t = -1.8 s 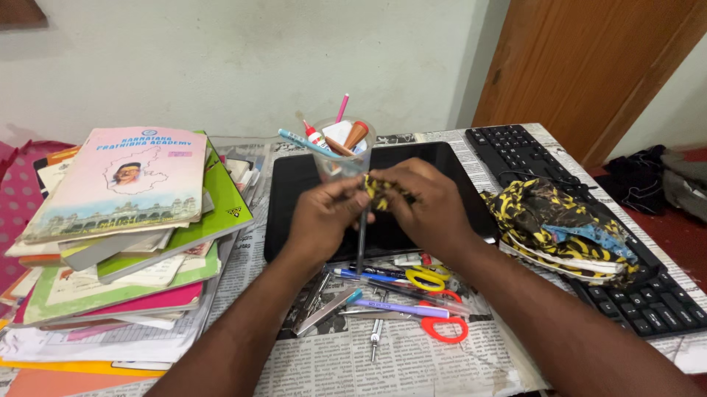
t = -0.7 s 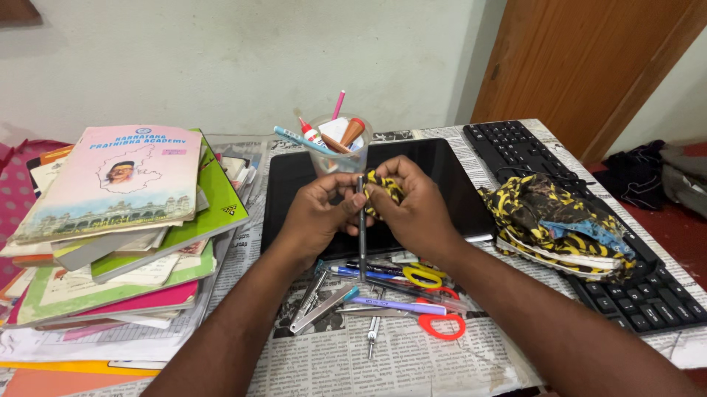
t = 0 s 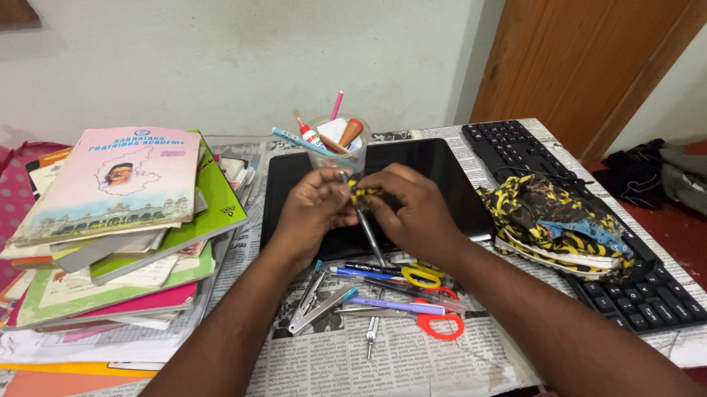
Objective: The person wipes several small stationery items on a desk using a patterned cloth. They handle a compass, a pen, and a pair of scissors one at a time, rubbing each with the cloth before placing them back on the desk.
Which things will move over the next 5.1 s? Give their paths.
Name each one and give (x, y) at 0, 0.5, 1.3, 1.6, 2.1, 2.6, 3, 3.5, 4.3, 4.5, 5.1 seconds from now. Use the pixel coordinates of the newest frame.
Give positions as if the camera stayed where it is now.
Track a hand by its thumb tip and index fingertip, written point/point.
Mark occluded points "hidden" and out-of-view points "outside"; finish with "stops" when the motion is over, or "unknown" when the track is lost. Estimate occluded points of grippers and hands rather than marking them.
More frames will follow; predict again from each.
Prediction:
black pen: (365, 223) (362, 224) (365, 218) (357, 202) (372, 217) (372, 220) (367, 202) (354, 192) (345, 191) stops
small yellow and black patterned cloth: (362, 195) (359, 201) (366, 192) (364, 194) (368, 188) (363, 210) (368, 215) (364, 219) (359, 211) (366, 203) (363, 201)
left hand: (345, 189)/(347, 180) (344, 187)/(350, 176) (356, 202)/(360, 170) (343, 183)/(341, 155) (357, 198)/(359, 169) (358, 196)/(363, 177) (361, 195)/(366, 182) (356, 193)/(356, 188) (342, 178)/(330, 183) (352, 189)/(343, 188) (352, 190)/(344, 195)
right hand: (367, 201)/(361, 188) (368, 207)/(362, 197) (365, 201)/(364, 192) (362, 204)/(363, 197) (366, 194)/(365, 188) (366, 195)/(349, 177) (365, 191)/(345, 186) (359, 200)/(342, 200) (356, 231)/(343, 201) (356, 214)/(345, 201) (354, 210)/(347, 214)

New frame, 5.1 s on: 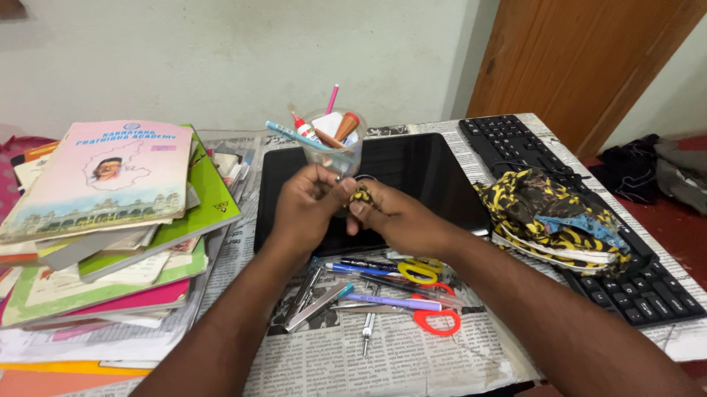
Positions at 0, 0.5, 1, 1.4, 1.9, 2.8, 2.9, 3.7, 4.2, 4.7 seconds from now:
black pen: (344, 184) (343, 181) (344, 184) (303, 148) (325, 132) (340, 140) stops
small yellow and black patterned cloth: (361, 196) (362, 197) (363, 195) (369, 185) (389, 165) (407, 152) (407, 151) (408, 151) (411, 149) (465, 124)
dark pen with clear cap: (411, 289) (411, 289) (411, 289) (411, 289) (411, 289) (411, 289) (424, 283) (415, 278) (419, 251) (379, 170)
light purple pen: (393, 301) (393, 301) (393, 301) (393, 301) (393, 301) (400, 290) (400, 284) (397, 267) (402, 243) (370, 255)
left hand: (350, 185)/(342, 190) (345, 176)/(338, 181) (347, 177)/(341, 182) (263, 138)/(258, 137) (329, 116)/(319, 114) (388, 302)/(394, 278) (392, 301)/(396, 277) (386, 282)/(393, 267) (402, 259)/(401, 242) (373, 191)/(377, 181)
right hand: (352, 205)/(345, 209) (354, 201)/(353, 213) (354, 200)/(355, 214) (363, 188)/(352, 195) (383, 168)/(371, 165) (401, 161)/(393, 148) (401, 160)/(393, 148) (401, 159)/(393, 147) (404, 157)/(396, 144) (474, 125)/(457, 99)

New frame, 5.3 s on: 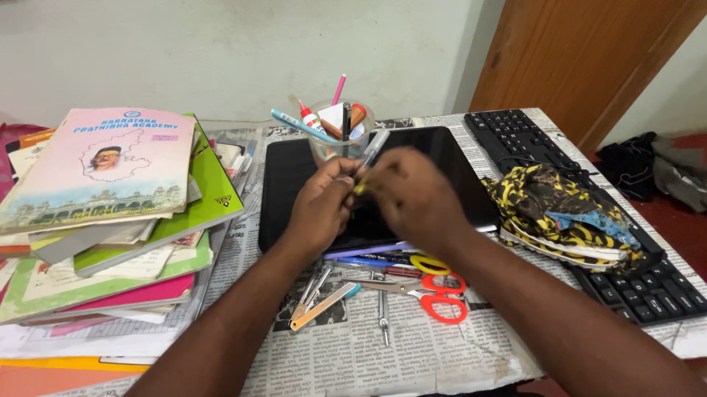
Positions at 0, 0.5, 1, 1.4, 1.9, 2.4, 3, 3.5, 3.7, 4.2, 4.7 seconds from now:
small yellow and black patterned cloth: (363, 186) (383, 161) (386, 162) (395, 153) (361, 175) (362, 183) (387, 157) (380, 164) (389, 162) (383, 173) (381, 170)
dark pen with clear cap: (363, 164) (367, 171) (368, 166) (368, 169) (369, 170) (369, 173) (372, 169) (370, 165) (377, 167) (376, 176) (379, 176)
left hand: (349, 182)/(363, 171) (360, 187)/(370, 170) (361, 187)/(366, 166) (364, 189)/(370, 165) (367, 196)/(363, 168) (367, 194)/(362, 177) (362, 188)/(366, 188) (360, 181)/(368, 182) (366, 186)/(372, 186) (376, 193)/(367, 192) (368, 188)/(369, 179)
right hand: (377, 190)/(369, 179) (385, 170)/(381, 149) (392, 163)/(384, 148) (395, 161)/(396, 141) (370, 188)/(371, 179) (376, 200)/(355, 178) (398, 156)/(401, 141) (385, 174)/(390, 159) (392, 169)/(398, 154) (388, 160)/(395, 148) (388, 160)/(394, 136)

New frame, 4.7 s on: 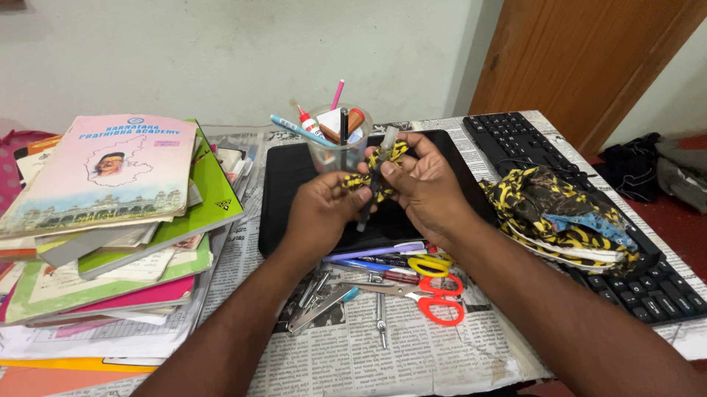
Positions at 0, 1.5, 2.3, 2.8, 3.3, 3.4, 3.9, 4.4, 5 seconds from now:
small yellow and black patterned cloth: (378, 173) (389, 161) (394, 158) (370, 177) (369, 174) (371, 171) (400, 146) (372, 175) (389, 163)
dark pen with clear cap: (376, 179) (383, 164) (389, 165) (373, 158) (376, 153) (377, 153) (388, 160) (376, 150) (384, 157)
left hand: (366, 191)/(367, 182) (372, 202)/(359, 172) (379, 201)/(373, 201) (365, 191)/(362, 192) (366, 193)/(355, 194) (366, 194)/(355, 195) (364, 191)/(361, 197) (361, 185)/(349, 174) (365, 194)/(355, 177)
right hand: (385, 163)/(391, 139) (393, 157)/(387, 140) (401, 157)/(391, 145) (373, 187)/(366, 178) (370, 179)/(360, 167) (374, 178)/(365, 172) (405, 149)/(392, 144) (369, 180)/(356, 170) (395, 158)/(384, 149)

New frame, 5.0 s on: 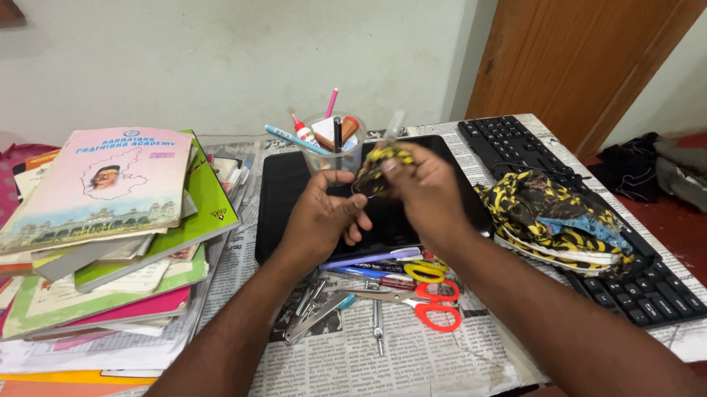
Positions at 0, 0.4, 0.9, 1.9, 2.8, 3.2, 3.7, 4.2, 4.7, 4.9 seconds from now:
small yellow and black patterned cloth: (383, 167) (378, 170) (372, 179) (354, 223) (359, 198) (362, 187) (360, 206) (351, 205) (356, 187) (369, 164)
dark pen with clear cap: (379, 161) (379, 160) (372, 158) (313, 187) (352, 190) (356, 193) (350, 192) (347, 191) (353, 182) (352, 189)
left hand: (361, 198)/(351, 181) (360, 198)/(350, 181) (355, 199)/(345, 174) (300, 169)/(311, 169) (348, 197)/(366, 180) (351, 197)/(369, 186) (348, 201)/(364, 189) (340, 196)/(361, 186) (348, 196)/(354, 169) (347, 199)/(357, 172)
right hand: (389, 162)/(378, 153) (383, 167)/(371, 158) (372, 185)/(364, 174) (369, 224)/(345, 208) (373, 197)/(355, 185) (376, 195)/(356, 182) (364, 212)/(355, 190) (369, 213)/(350, 201) (356, 219)/(344, 194) (373, 183)/(362, 170)

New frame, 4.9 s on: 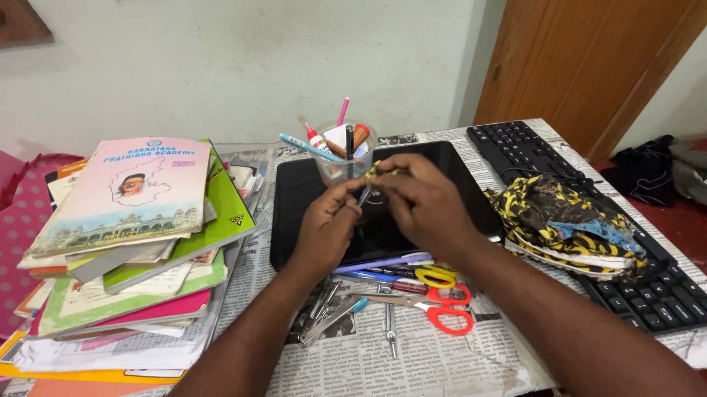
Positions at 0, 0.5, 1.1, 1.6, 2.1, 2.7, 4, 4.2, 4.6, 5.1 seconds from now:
small yellow and black patterned cloth: (380, 172) (362, 195) (381, 182) (367, 191) (361, 193) (377, 191) (346, 233) (364, 208) (347, 234) (365, 211)
dark pen with clear cap: (363, 196) (363, 209) (362, 210) (364, 206) (359, 209) (363, 205) (357, 201) (360, 195) (356, 193) (351, 186)
left hand: (358, 206)/(368, 180) (338, 185)/(373, 190) (334, 184)/(373, 192) (337, 184)/(373, 190) (331, 184)/(366, 192) (333, 184)/(366, 192) (317, 181)/(360, 184) (333, 184)/(362, 190) (347, 189)/(359, 197) (345, 183)/(358, 185)
right hand: (385, 191)/(374, 178) (378, 208)/(368, 196) (385, 195)/(382, 182) (377, 209)/(367, 192) (373, 212)/(366, 196) (378, 204)/(373, 184) (349, 254)/(342, 235) (364, 222)/(362, 203) (347, 258)/(345, 239) (366, 218)/(366, 201)

